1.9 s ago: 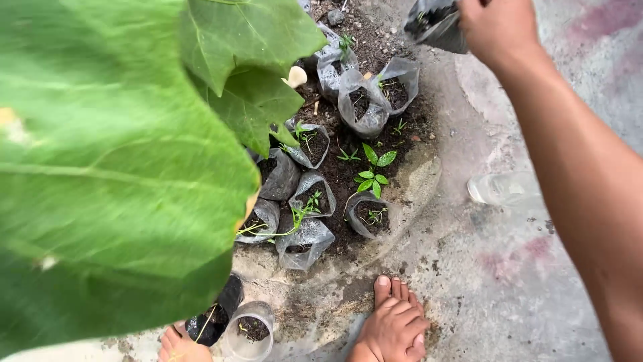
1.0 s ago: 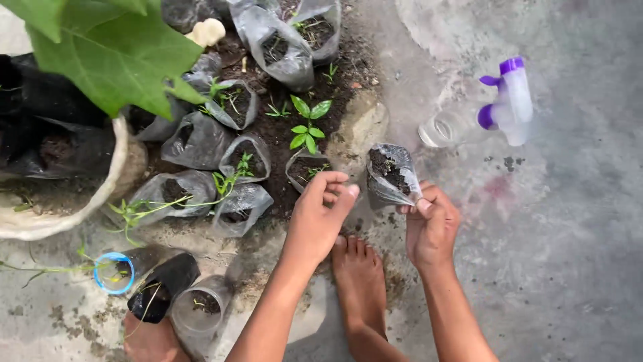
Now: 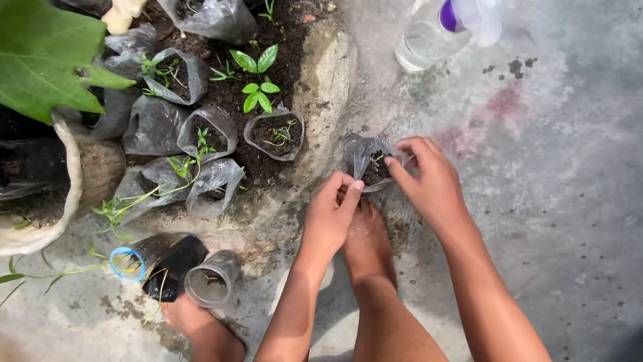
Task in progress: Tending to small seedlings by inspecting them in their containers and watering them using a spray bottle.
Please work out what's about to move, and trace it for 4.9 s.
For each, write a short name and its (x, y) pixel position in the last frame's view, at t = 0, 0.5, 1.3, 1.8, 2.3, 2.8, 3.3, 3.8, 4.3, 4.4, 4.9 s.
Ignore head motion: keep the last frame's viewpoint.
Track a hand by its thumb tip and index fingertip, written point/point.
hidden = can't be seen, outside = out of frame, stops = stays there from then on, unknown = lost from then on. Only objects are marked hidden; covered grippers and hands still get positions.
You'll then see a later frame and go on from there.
clear plastic seedling bag with soil: (372, 165) (373, 155) (379, 157) (381, 162) stops
left hand: (360, 184)/(356, 192) (351, 173)/(346, 182) (369, 175)/(343, 153) (346, 170)/(345, 151) (385, 201)/(363, 134) (383, 192)/(371, 132) (381, 193)/(370, 135) (376, 190)/(368, 137) (378, 190)/(369, 138) (384, 193)/(370, 139) (370, 186)/(362, 151)
right hand: (393, 158)/(404, 143) (395, 154)/(399, 155) (403, 152)/(411, 139) (416, 158)/(410, 145) (388, 205)/(393, 124) (392, 192)/(392, 133) (389, 192)/(392, 124) (388, 190)/(388, 133) (389, 193)/(392, 132) (394, 198)/(398, 133) (403, 191)/(405, 146)

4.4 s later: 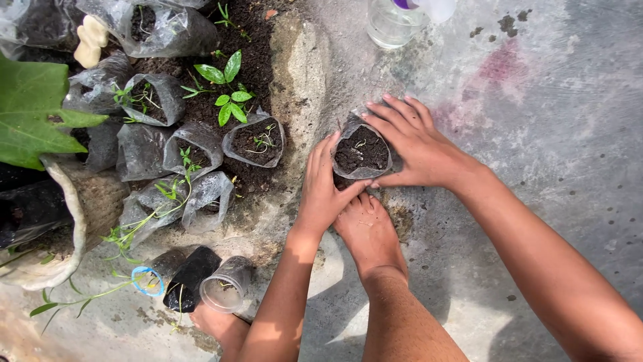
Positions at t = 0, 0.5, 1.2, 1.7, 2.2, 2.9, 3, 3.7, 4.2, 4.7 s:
clear spray bottle with purple nozzle: (400, 14) (400, 14) (400, 14) (400, 14) (408, 22) (420, 210) (420, 206) (407, 217) (411, 206) (392, 238)
left hand: (366, 182)/(336, 131) (352, 177)/(334, 144) (359, 189)/(355, 171) (355, 193)/(351, 180) (351, 199)/(335, 173) (350, 201)/(333, 176) (348, 200)/(332, 176) (337, 199)/(323, 174) (333, 199)/(324, 177) (402, 272)/(363, 206)
right hand: (377, 186)/(366, 118) (380, 178)/(373, 131) (381, 188)/(380, 173) (392, 123)/(443, 52) (396, 25)/(394, 13) (387, 206)/(397, 189) (387, 202)/(398, 192) (377, 214)/(394, 172) (379, 203)/(396, 203) (351, 257)/(393, 157)

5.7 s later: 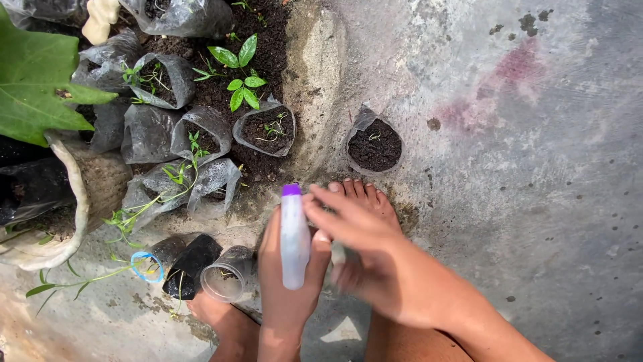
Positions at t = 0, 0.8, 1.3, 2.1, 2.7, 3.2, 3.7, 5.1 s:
clear spray bottle with purple nozzle: (293, 239) (357, 224) (340, 212) (354, 207) (366, 199) (362, 209) (360, 215) (356, 201)
left hand: (324, 231)/(309, 202) (382, 221)/(355, 187) (360, 211)/(345, 193) (376, 204)/(363, 196) (385, 199)/(368, 180) (383, 207)/(365, 180) (377, 210)/(364, 200) (377, 199)/(364, 196)
right hand: (334, 270)/(309, 207) (444, 124)/(421, 121) (383, 189)/(383, 177) (366, 198)/(363, 177) (393, 177)/(402, 151) (398, 175)/(406, 148) (400, 174)/(409, 148) (391, 183)/(393, 169)

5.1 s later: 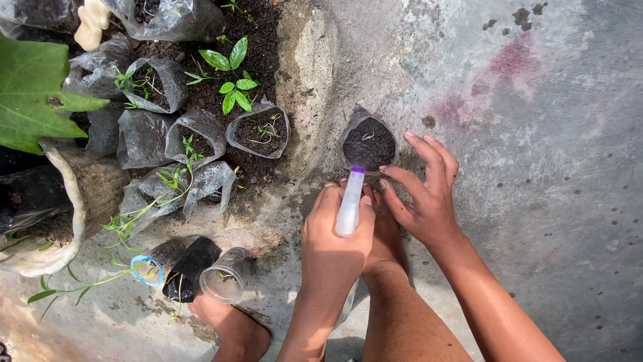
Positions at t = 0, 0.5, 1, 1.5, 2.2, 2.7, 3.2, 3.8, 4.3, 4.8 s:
clear spray bottle with purple nozzle: (349, 204) (357, 209) (356, 219) (350, 210) (353, 215) stops
left hand: (369, 201)/(356, 199) (375, 206)/(361, 202) (382, 208)/(375, 192) (368, 196)/(357, 198) (375, 201)/(357, 183) (371, 202)/(360, 188) (371, 204)/(359, 191) (368, 203)/(357, 193) (368, 205)/(357, 194) (368, 205)/(359, 201)
right hand: (384, 184)/(386, 171) (388, 182)/(390, 167) (391, 182)/(391, 168) (393, 183)/(392, 169) (396, 179)/(399, 161) (397, 178)/(399, 161) (398, 178)/(400, 161) (399, 177)/(399, 161) (399, 177)/(404, 157) (482, 133)/(496, 110)

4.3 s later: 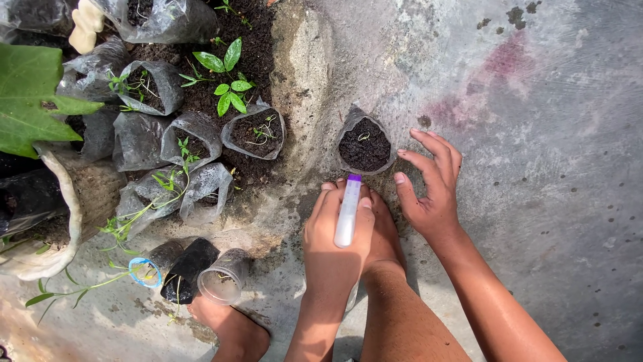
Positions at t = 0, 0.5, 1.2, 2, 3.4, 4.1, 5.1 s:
clear spray bottle with purple nozzle: (348, 213) (350, 213) (341, 216) (343, 218) (333, 219) (344, 215) (330, 202)
left hand: (365, 202)/(354, 191) (366, 202)/(356, 198) (360, 202)/(353, 199) (364, 203)/(355, 207) (355, 202)/(349, 202) (367, 203)/(356, 200) (356, 188)/(338, 199)
right hand: (397, 174)/(401, 154) (480, 129)/(494, 106) (398, 180)/(410, 135) (377, 182)/(378, 170) (379, 186)/(377, 176) (379, 186)/(377, 176) (396, 175)/(400, 157)

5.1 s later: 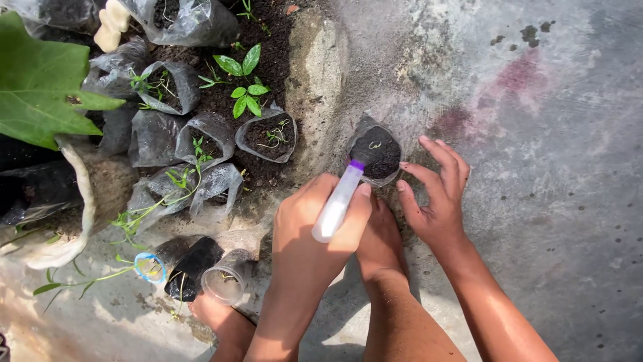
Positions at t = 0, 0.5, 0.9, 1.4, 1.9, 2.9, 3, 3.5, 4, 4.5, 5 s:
clear spray bottle with purple nozzle: (338, 204) (365, 223) (367, 260) (366, 269) (368, 273) (373, 189) (368, 186) (329, 207) (308, 237) (310, 232) (322, 231)
left hand: (364, 191)/(346, 202) (411, 222)/(383, 208) (405, 264)/(381, 238) (400, 271)/(381, 256) (396, 281)/(376, 240) (396, 178)/(383, 167) (389, 176)/(376, 178) (353, 192)/(341, 200) (329, 222)/(314, 230) (338, 220)/(319, 216) (348, 219)/(331, 211)
right hand: (400, 182)/(405, 165) (401, 183)/(405, 167) (444, 165)/(447, 150) (467, 142)/(438, 137) (438, 172)/(415, 167) (456, 163)/(433, 157) (456, 162)/(433, 156) (428, 165)/(415, 160) (425, 167)/(413, 162) (422, 169)/(409, 165) (419, 170)/(407, 166)

